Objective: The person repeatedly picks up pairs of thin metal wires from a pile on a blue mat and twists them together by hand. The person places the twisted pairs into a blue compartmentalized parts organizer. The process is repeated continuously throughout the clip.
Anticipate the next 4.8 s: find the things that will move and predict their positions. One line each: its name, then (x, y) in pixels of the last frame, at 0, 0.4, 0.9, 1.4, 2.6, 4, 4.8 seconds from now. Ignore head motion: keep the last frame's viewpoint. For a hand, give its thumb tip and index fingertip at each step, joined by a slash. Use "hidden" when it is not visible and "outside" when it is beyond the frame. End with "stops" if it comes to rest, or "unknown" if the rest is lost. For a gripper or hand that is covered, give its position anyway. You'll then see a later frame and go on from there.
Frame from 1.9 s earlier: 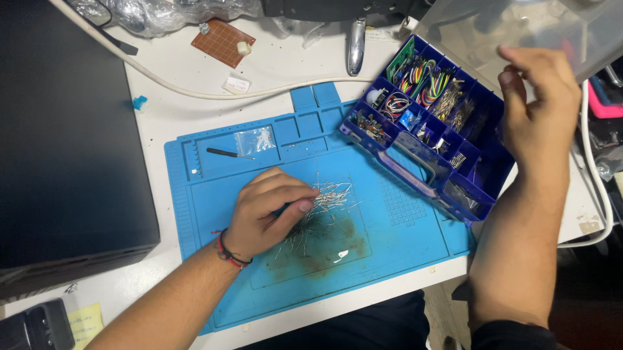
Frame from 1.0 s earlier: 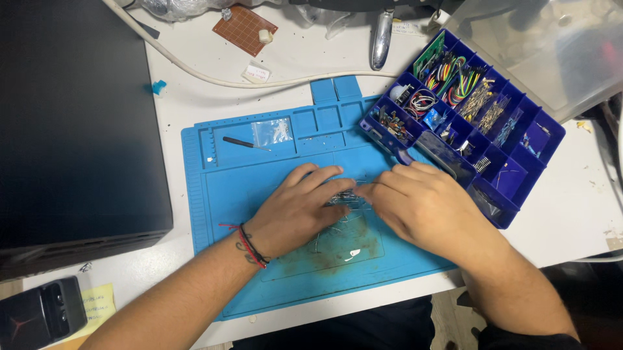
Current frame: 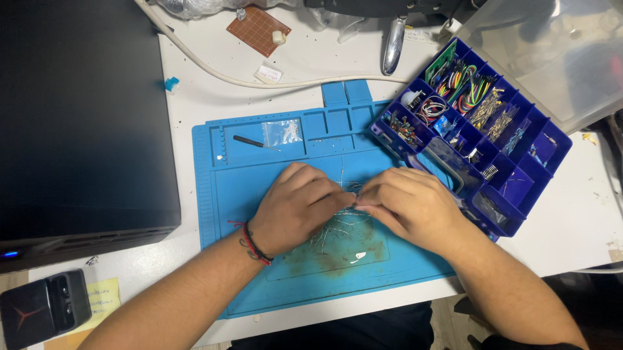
thin metal wire piece: (356, 202) (357, 208) (356, 208) (355, 200) (446, 164) hidden hidden
right hand: (357, 201)/(365, 205) (358, 209)/(362, 211) (358, 208)/(358, 207) (358, 203)/(358, 203) (472, 169)/(474, 172) (375, 198)/(378, 191) (350, 197)/(359, 201)

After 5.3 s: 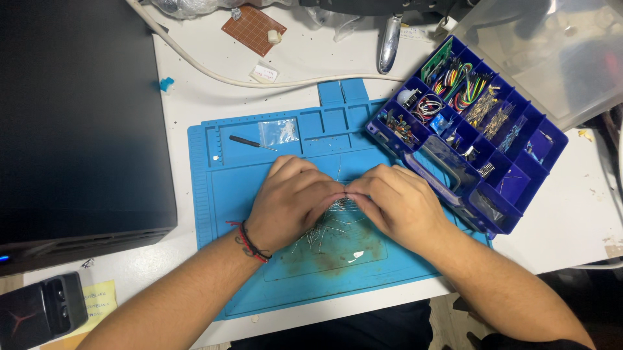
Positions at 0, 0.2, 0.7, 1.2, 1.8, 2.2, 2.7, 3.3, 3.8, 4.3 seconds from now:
thin metal wire piece: (346, 193) (349, 192) (351, 195) (350, 201) (356, 206) (350, 200) (351, 197) (351, 199) (352, 196) (504, 118)
left hand: (342, 195)/(343, 191) (344, 197)/(346, 189) (342, 198)/(344, 198) (346, 200)/(351, 198) (342, 202)/(352, 204) (339, 198)/(351, 198) (335, 196)/(347, 198) (337, 198)/(347, 198) (340, 200)/(348, 194) (333, 192)/(343, 187)
right hand: (349, 193)/(351, 193) (352, 190)/(356, 190) (351, 195)/(357, 194) (349, 201)/(353, 201) (348, 203)/(352, 205) (349, 197)/(352, 198) (349, 195)/(356, 191) (351, 197)/(355, 196) (360, 191)/(361, 195) (543, 107)/(531, 107)

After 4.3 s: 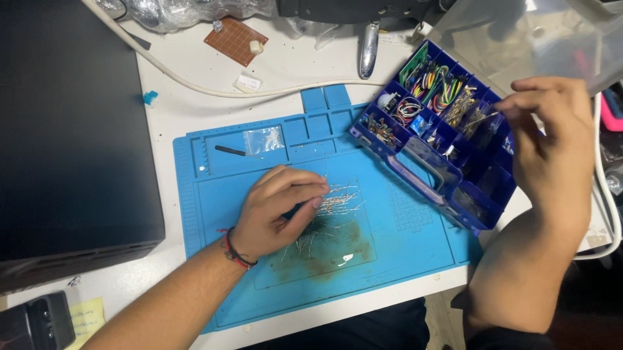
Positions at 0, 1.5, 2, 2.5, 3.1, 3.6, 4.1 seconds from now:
thin metal wire piece: hidden (336, 195) (333, 198) (333, 202) (334, 202) (338, 201) (480, 117)
left hand: (317, 199)/(327, 194) (324, 198)/(325, 198) (324, 200)/(329, 194) (326, 203)/(329, 200) stops
right hand: (515, 107)/(503, 108) (336, 199)/(340, 190) (333, 197)/(333, 195) (336, 197)/(334, 198) (337, 198)/(338, 198) (347, 196)/(345, 199) (498, 108)/(501, 105)

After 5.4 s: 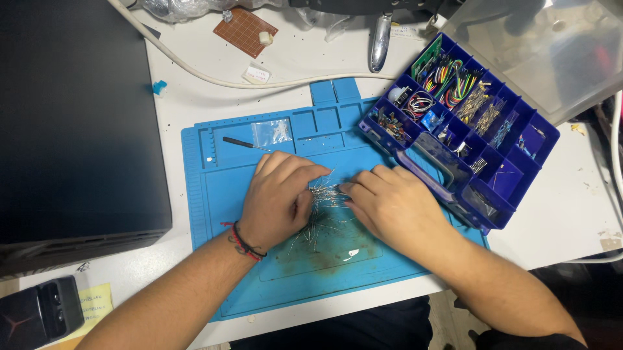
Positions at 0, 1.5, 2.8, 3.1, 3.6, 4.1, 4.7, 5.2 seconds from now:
left hand: (301, 184)/(327, 173) (336, 197)/(336, 188) (326, 184)/(329, 180) (309, 170)/(318, 164) (309, 170)/(318, 158) (319, 184)/(325, 172) (335, 197)/(336, 175) (333, 188)/(335, 182)
right hand: (347, 200)/(350, 192) (345, 190)/(343, 193) (574, 114)/(576, 136) (385, 192)/(390, 177) (329, 212)/(324, 188) (331, 194)/(331, 193) (339, 185)/(335, 185) (341, 187)/(341, 188)

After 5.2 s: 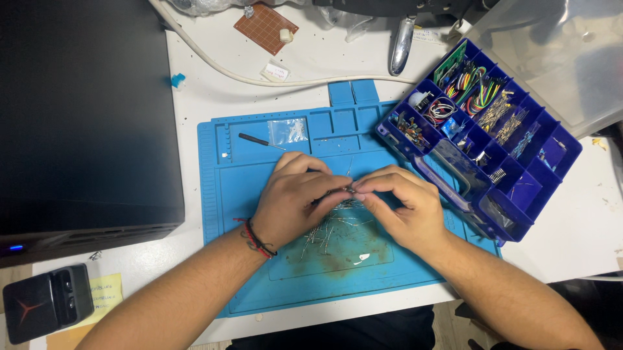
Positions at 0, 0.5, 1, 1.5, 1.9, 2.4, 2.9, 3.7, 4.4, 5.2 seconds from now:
left hand: (347, 191)/(349, 185) (346, 190)/(348, 187) (345, 190)/(348, 188) (346, 191)/(348, 188) (345, 191)/(347, 188) (349, 196)/(349, 195) (346, 197)/(349, 192) (346, 191)/(347, 188) (344, 193)/(347, 192) (353, 208)/(348, 202)
right hand: (356, 190)/(356, 192) (358, 189)/(361, 179) (355, 188)/(356, 187) (354, 190)/(356, 189) (356, 189)/(357, 189) (353, 194)/(358, 200) (357, 193)/(356, 195) (365, 185)/(366, 185) (510, 112)/(530, 86) (353, 209)/(358, 201)

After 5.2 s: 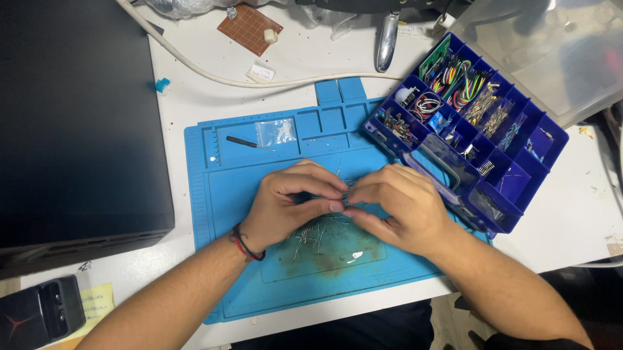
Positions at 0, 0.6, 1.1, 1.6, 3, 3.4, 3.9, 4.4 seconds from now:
thin metal wire piece: (346, 203) (334, 198) (346, 201) (348, 202) (351, 195) (507, 111) hidden hidden
left hand: (344, 206)/(339, 200) (347, 205)/(346, 198) (343, 198)/(344, 198) (344, 203)/(347, 201) (336, 199)/(341, 197) (331, 191)/(330, 189) stops
right hand: (344, 207)/(349, 199) (347, 199)/(354, 199) (344, 200)/(350, 200) (345, 199)/(355, 202) (366, 191)/(368, 195) (535, 100)/(533, 101) (567, 110)/(560, 116) outside

